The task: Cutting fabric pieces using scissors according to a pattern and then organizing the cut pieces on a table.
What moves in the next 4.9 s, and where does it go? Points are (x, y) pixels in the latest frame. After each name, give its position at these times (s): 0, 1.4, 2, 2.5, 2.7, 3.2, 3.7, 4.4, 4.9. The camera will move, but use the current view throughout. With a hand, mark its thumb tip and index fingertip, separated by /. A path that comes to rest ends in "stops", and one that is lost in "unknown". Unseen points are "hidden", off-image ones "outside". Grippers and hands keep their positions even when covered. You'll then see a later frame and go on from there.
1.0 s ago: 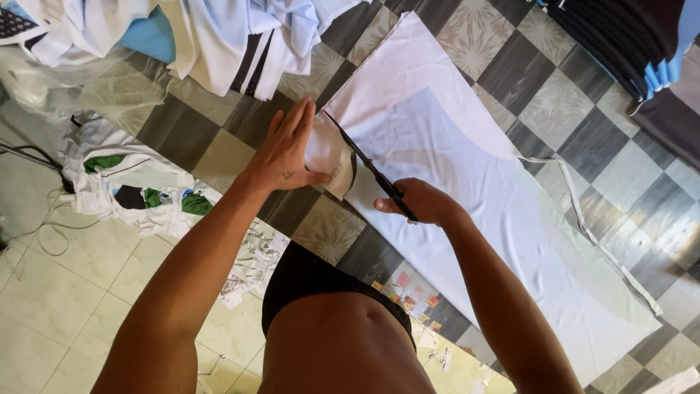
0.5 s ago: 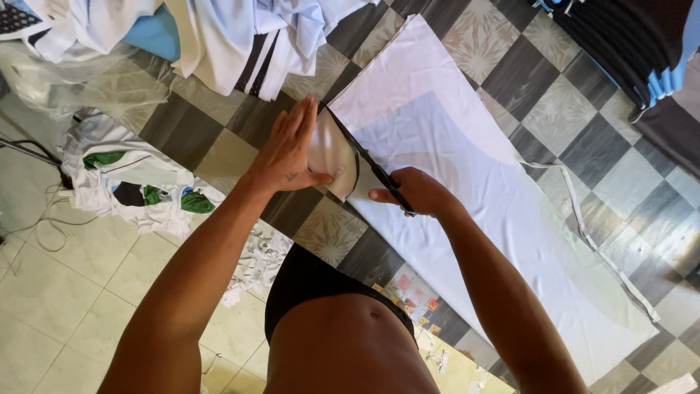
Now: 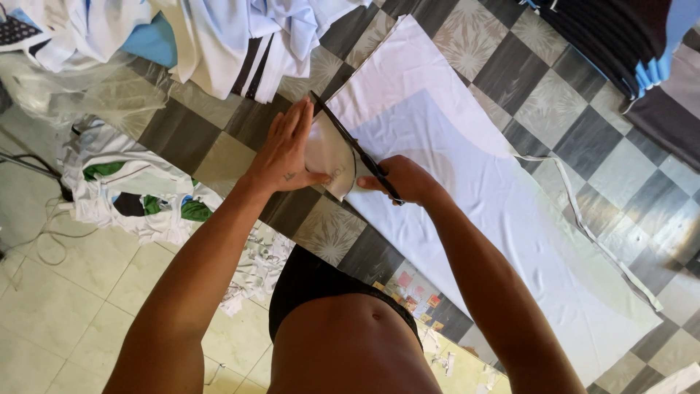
black tailor's scissors: (365, 160) (439, 239) (277, 205) (275, 174) (281, 167) (289, 160) (292, 154) (310, 141) (323, 135)
small white curved pattern piece: (332, 160) (256, 200) stops
left hand: (330, 185)/(313, 105) (320, 120)/(332, 104) (326, 107)/(348, 88) stops
right hand: (355, 183)/(381, 190) (442, 263)/(412, 262) (255, 208)/(244, 221) (250, 176)/(238, 192) (258, 164)/(245, 184) (268, 152)/(255, 178) (269, 145)/(255, 170) (288, 129)/(274, 157) (303, 123)/(288, 148)

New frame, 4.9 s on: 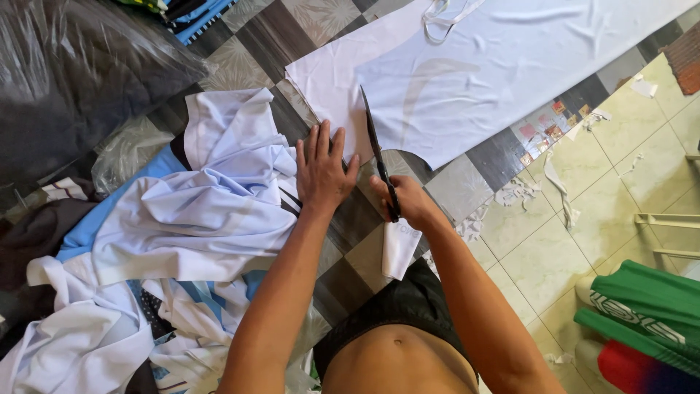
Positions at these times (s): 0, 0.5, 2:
black tailor's scissors: (381, 164) (378, 149) (365, 99)
right hand: (367, 179)/(380, 200) (363, 166)/(379, 186) (351, 109)/(370, 136)

